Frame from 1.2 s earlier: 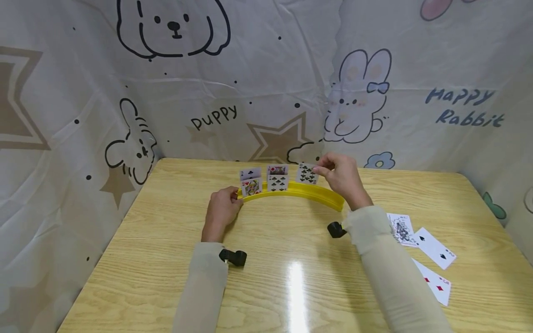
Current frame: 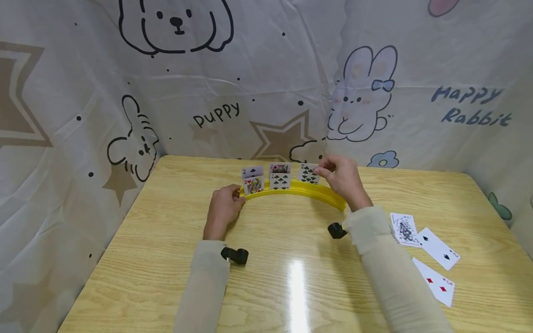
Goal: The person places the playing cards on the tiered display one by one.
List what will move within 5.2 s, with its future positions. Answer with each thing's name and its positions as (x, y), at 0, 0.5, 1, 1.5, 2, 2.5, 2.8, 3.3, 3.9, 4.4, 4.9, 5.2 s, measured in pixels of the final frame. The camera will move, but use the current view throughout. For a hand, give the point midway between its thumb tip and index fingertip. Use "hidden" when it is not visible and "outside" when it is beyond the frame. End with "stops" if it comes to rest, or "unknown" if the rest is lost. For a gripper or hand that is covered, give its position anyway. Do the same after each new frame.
right hand: (315, 170) (318, 172) (329, 180) (339, 189) (350, 197) (361, 206) (367, 212) (374, 223) (385, 235) (396, 243) (406, 252) (409, 255)

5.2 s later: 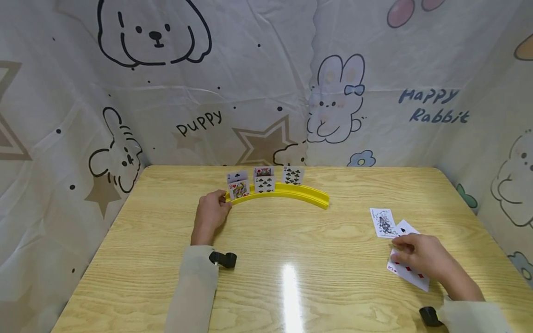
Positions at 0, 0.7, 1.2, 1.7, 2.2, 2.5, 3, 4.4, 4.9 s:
three of diamonds card: (408, 271) (408, 271) (408, 272) (411, 275) (413, 274) (411, 266) (403, 254) (369, 229) (356, 221)
right hand: (387, 247) (387, 253) (389, 253) (389, 253) (394, 250) (393, 243) (393, 233) (367, 214) (357, 209)

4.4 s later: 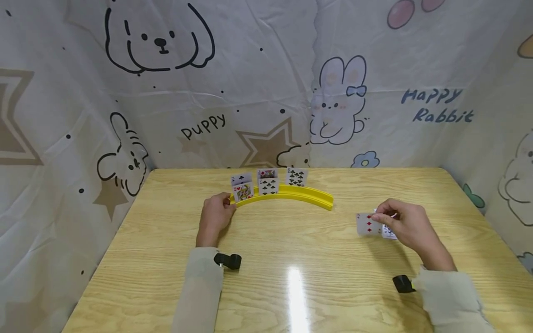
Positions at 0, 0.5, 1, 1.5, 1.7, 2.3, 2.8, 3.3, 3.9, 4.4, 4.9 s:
three of diamonds card: (369, 224) (358, 218) (345, 210) (338, 207) (335, 205) (326, 200) (321, 195) (314, 193) (305, 189) (300, 186) (296, 185)
right hand: (372, 215) (361, 210) (349, 204) (342, 200) (339, 198) (331, 194) (326, 189) (319, 186) (310, 183) (305, 180) (302, 180)

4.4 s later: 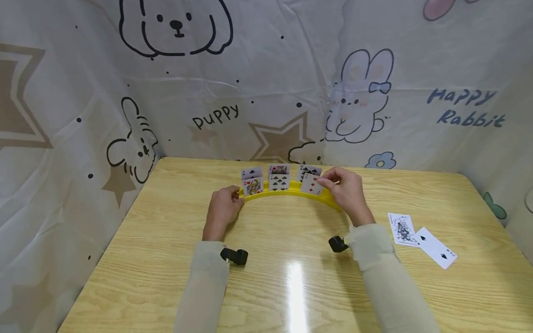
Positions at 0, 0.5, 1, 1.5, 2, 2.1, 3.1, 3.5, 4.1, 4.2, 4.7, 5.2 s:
right hand: (319, 179) (315, 179) (313, 181) (311, 182) (326, 185) (329, 186) (365, 196) (379, 202) (395, 211) (397, 213) (408, 219) (415, 226)

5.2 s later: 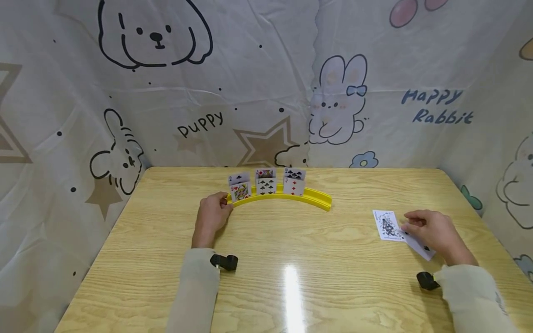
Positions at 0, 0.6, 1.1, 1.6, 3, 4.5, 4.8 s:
two of spades card: (417, 243) (417, 243) (417, 242) (417, 243) (419, 233) (376, 199) (367, 198)
right hand: (399, 221) (401, 224) (401, 226) (403, 226) (414, 217) (380, 188) (373, 187)

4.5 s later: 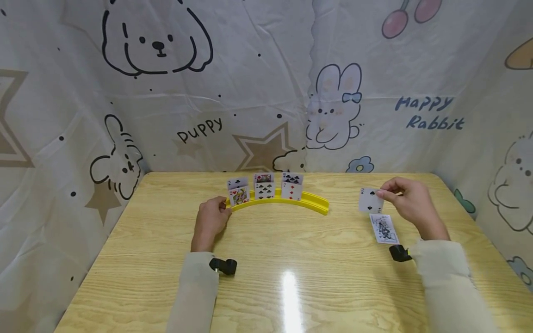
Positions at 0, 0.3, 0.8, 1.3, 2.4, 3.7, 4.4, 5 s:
two of spades card: (371, 201) (364, 199) (353, 195) (342, 191) (326, 186) (319, 189) stops
right hand: (376, 191) (369, 190) (360, 186) (349, 183) (333, 179) (324, 184) (335, 194) (352, 196)

